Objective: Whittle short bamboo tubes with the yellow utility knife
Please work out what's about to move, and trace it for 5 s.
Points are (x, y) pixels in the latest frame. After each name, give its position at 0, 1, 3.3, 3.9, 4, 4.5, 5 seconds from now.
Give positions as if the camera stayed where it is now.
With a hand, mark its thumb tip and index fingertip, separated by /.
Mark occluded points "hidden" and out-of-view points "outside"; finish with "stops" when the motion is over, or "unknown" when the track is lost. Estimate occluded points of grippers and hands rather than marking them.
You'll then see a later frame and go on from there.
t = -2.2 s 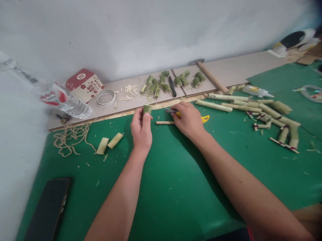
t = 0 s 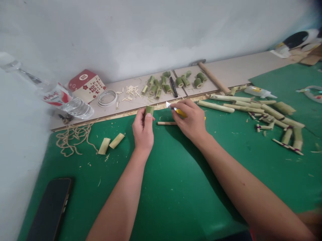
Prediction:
short green bamboo tube: (149, 112) (152, 113) hidden (152, 116) (153, 116) stops
yellow utility knife: (181, 112) (168, 120) (172, 118) (169, 122) stops
right hand: (174, 109)/(167, 108) (162, 120)/(155, 118) (166, 116)/(160, 114) (164, 121)/(157, 118) (164, 122)/(157, 119) (164, 122)/(157, 119) (164, 122)/(159, 118)

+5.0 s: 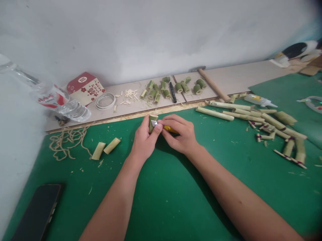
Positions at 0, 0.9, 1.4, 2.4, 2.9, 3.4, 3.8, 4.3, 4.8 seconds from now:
right hand: (161, 128)/(156, 125) (161, 129)/(155, 127) (160, 128)/(156, 125) (164, 123)/(160, 120) (161, 127)/(156, 123) (161, 126)/(156, 122) (161, 126)/(156, 122) (161, 125)/(156, 122) (162, 124)/(158, 120)

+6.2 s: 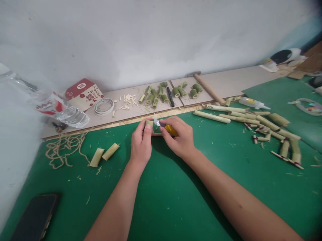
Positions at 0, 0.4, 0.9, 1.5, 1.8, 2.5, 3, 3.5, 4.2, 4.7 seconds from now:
left hand: (148, 123)/(153, 125) (144, 121)/(145, 117) stops

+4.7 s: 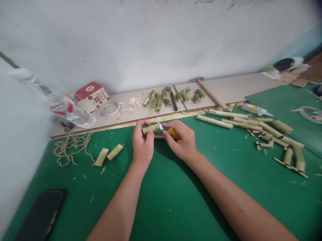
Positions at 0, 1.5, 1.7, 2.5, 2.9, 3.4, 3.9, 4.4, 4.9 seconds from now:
right hand: (165, 130)/(161, 128) (164, 131)/(161, 128) (163, 133)/(160, 130) (162, 137)/(159, 135) (162, 136)/(160, 136) (162, 137)/(160, 137) (162, 137)/(159, 137) (161, 136)/(158, 136) (162, 135)/(158, 132)

